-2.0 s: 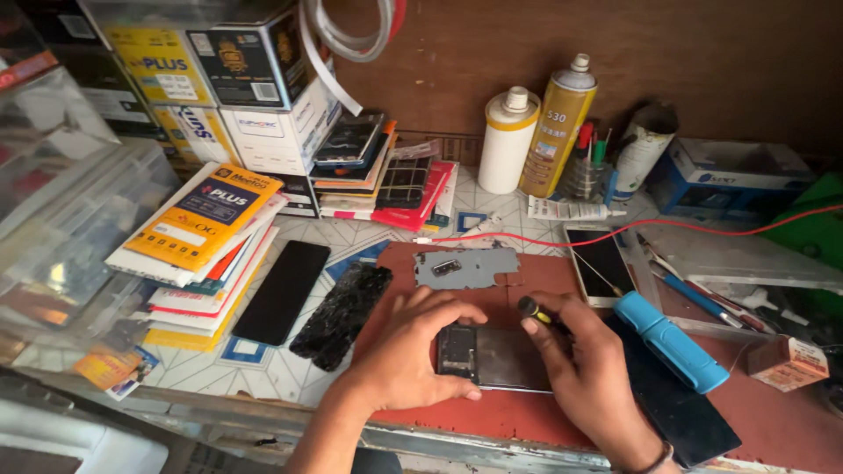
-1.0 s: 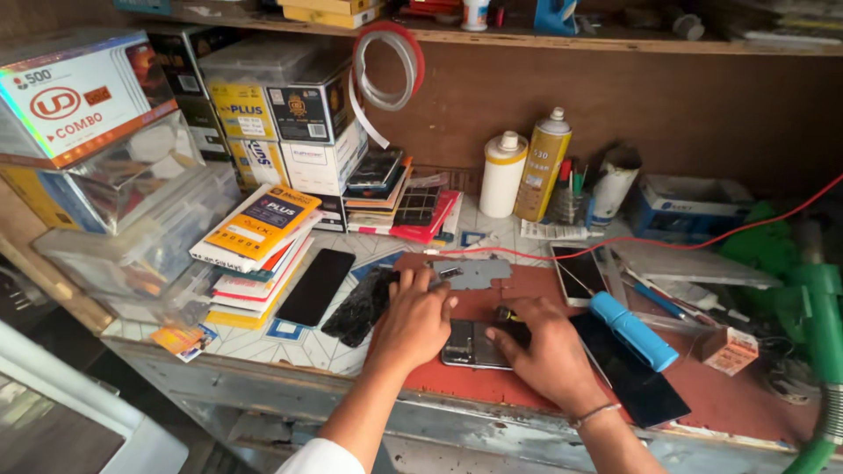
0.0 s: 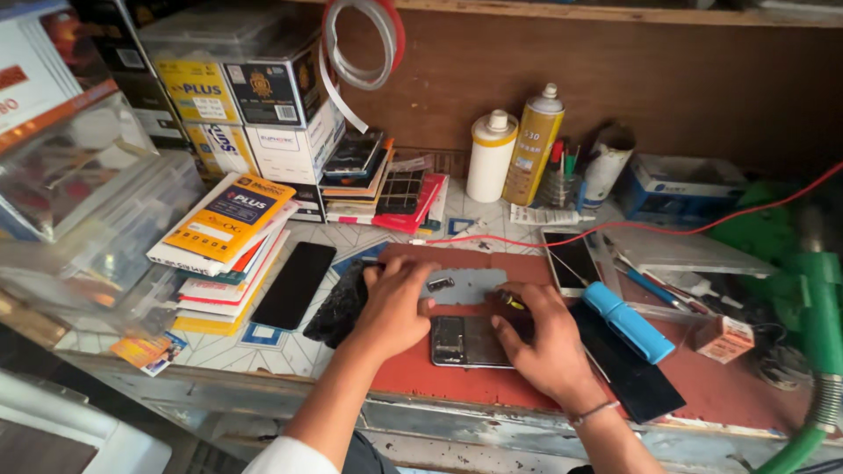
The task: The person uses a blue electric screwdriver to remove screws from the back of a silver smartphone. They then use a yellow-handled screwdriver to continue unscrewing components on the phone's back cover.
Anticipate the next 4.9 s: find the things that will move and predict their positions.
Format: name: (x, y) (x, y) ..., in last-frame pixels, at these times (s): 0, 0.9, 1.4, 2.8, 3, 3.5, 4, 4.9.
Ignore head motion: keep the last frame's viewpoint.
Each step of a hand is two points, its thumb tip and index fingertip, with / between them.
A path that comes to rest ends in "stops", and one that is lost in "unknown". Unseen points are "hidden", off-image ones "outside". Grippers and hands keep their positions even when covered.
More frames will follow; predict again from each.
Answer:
yellow and black screwdriver: (514, 303) (500, 306) (573, 286) (480, 310) (471, 307) (469, 303) (471, 302) (481, 303)
left hand: (427, 305)/(435, 268) (427, 328)/(444, 318) (429, 323)/(448, 313) (433, 320)/(444, 314) (435, 316)/(444, 308) (437, 313)/(445, 293) (435, 315)/(447, 294) (440, 308)/(447, 290)
right hand: (499, 321)/(504, 290) (493, 308)/(518, 264) (567, 279)/(596, 251) (483, 309)/(485, 271) (463, 316)/(466, 281) (469, 315)/(461, 272) (469, 319)/(466, 277) (464, 316)/(477, 277)

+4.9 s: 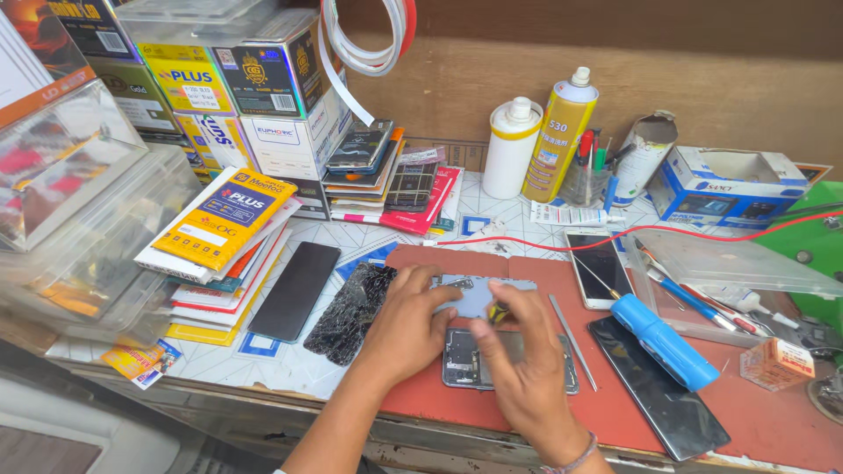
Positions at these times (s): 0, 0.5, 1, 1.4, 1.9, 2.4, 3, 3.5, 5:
yellow and black screwdriver: (497, 315) (499, 315) (489, 312) (492, 309) (498, 307) (505, 311) (525, 307) (515, 309) (499, 302)
left hand: (451, 315)/(459, 295) (449, 318)/(454, 297) (447, 314)/(451, 293) (448, 310)/(451, 291) (456, 328)/(465, 317) (462, 355)/(474, 345) (450, 305)/(451, 299) (463, 312)/(476, 304) (458, 340)/(473, 332)
right hand: (478, 328)/(494, 287) (493, 323)/(504, 275) (471, 327)/(487, 282) (481, 323)/(495, 276) (479, 324)/(502, 275) (502, 324)/(528, 267) (514, 313)/(553, 269) (505, 315)/(534, 269) (494, 314)/(509, 264)

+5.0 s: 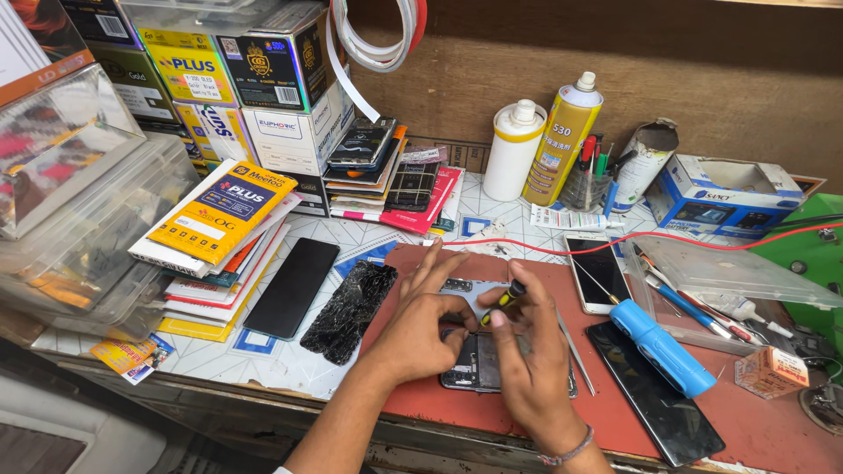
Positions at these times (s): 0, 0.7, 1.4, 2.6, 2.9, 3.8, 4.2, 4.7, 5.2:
yellow and black screwdriver: (499, 304) (502, 301) (517, 300) (490, 344) (491, 339) (493, 328) (489, 333) (487, 334) (483, 338)
left hand: (455, 341)/(470, 333) (456, 339)/(469, 333) (463, 347)/(472, 337) (458, 310)/(468, 299) (461, 313)/(469, 302) (452, 300)/(460, 290) (449, 298)/(457, 290) (450, 337)/(465, 336) (447, 340)/(466, 342)
right hand: (494, 316)/(510, 267) (488, 312)/(515, 261) (505, 309)/(543, 260) (488, 363)/(485, 309) (482, 355)/(484, 306) (477, 354)/(481, 301) (473, 347)/(482, 294) (485, 350)/(480, 301) (483, 355)/(474, 302)

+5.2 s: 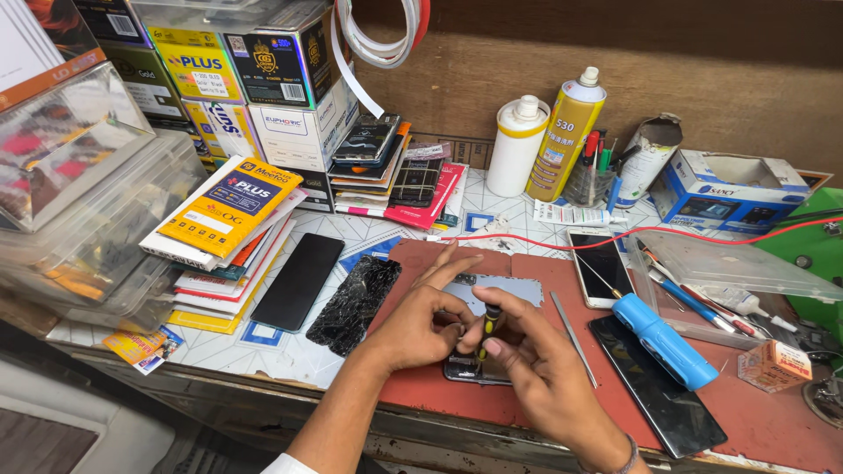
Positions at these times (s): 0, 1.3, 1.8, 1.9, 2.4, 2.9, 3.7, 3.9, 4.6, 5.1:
yellow and black screwdriver: (486, 332) (539, 298) (551, 302) (550, 301) (499, 318) (469, 325) (464, 315) (458, 314) (469, 308) (470, 309)
left hand: (450, 334)/(470, 336) (474, 358)/(473, 344) (466, 305)/(458, 305) (466, 305)/(458, 304) (458, 310)/(453, 304) (465, 315)/(453, 311) (456, 319)/(451, 310) (450, 310)/(451, 306) (451, 321)/(454, 312) (460, 319)/(460, 308)
right hand: (486, 348)/(477, 296) (534, 307)/(568, 258) (550, 305)/(594, 265) (548, 305)/(592, 264) (486, 331)/(513, 277) (468, 337)/(465, 288) (444, 329)/(456, 278) (454, 327)/(450, 274) (448, 323)/(461, 273) (450, 333)/(469, 271)

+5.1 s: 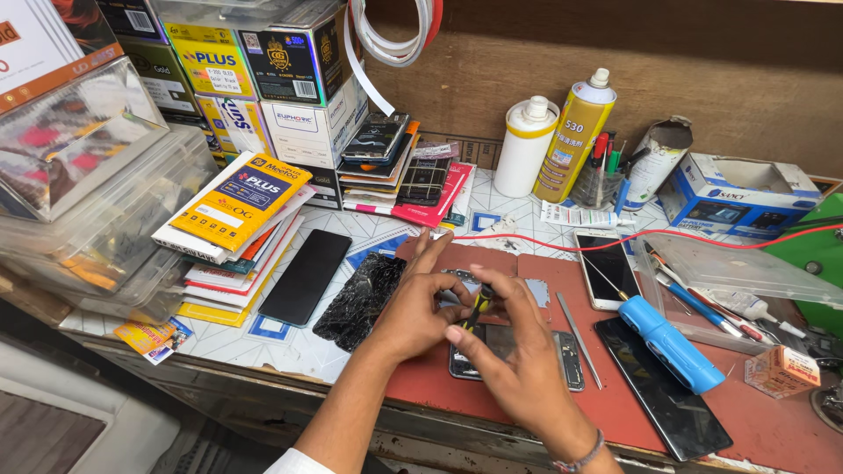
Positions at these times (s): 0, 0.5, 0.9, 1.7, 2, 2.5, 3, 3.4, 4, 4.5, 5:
yellow and black screwdriver: (476, 308) (499, 304) (523, 298) (547, 299) (512, 303) (507, 304) (481, 308) (480, 304) stops
left hand: (464, 318)/(465, 307) (469, 298)/(463, 302) (476, 318)/(471, 317) (474, 324)/(471, 321) (469, 300)/(472, 292) (465, 292)/(476, 279) (464, 292)/(477, 280) (467, 285)/(477, 271) (470, 302)/(483, 288) (465, 305)/(458, 302) (460, 320)/(456, 314)
right hand: (455, 332)/(475, 270) (486, 318)/(520, 257) (513, 308)/(552, 261) (536, 305)/(582, 270) (496, 315)/(535, 264) (492, 313)/(527, 265) (477, 320)/(489, 269) (469, 314)/(486, 264) (464, 311)/(488, 264) (472, 316)/(491, 262) (462, 311)/(488, 265)

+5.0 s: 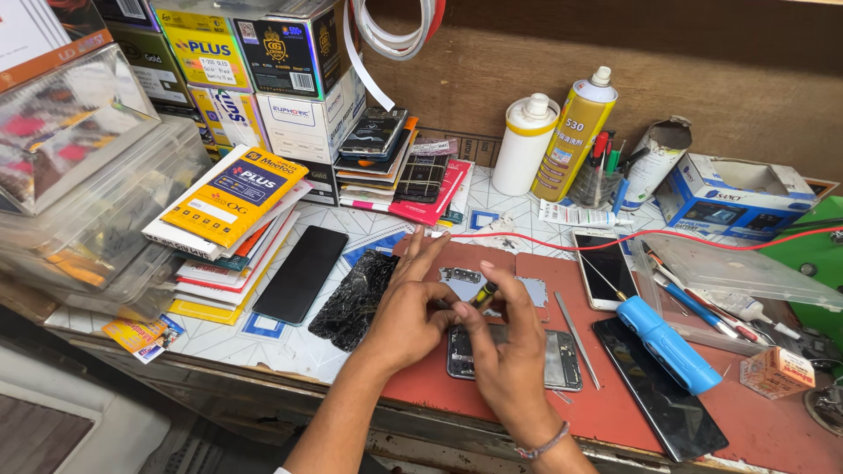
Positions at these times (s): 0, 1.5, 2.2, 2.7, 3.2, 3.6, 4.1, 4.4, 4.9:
yellow and black screwdriver: (478, 299) (493, 299) (495, 297) (503, 295) (519, 295) (524, 294) (544, 292) (538, 292) (495, 311)
left hand: (457, 318)/(454, 312) (434, 326)/(452, 329) (434, 327)/(452, 322) (442, 334)/(444, 325) (443, 328)/(457, 302) (450, 336)/(453, 311) (466, 301)/(461, 294) (462, 295)/(457, 288) (454, 305)/(456, 298)
right hand: (460, 309)/(487, 264) (489, 313)/(517, 259) (490, 308)/(519, 257) (497, 306)/(529, 257) (509, 306)/(550, 261) (515, 305)/(556, 262) (534, 300)/(583, 262) (527, 300)/(576, 262) (479, 316)/(510, 271)

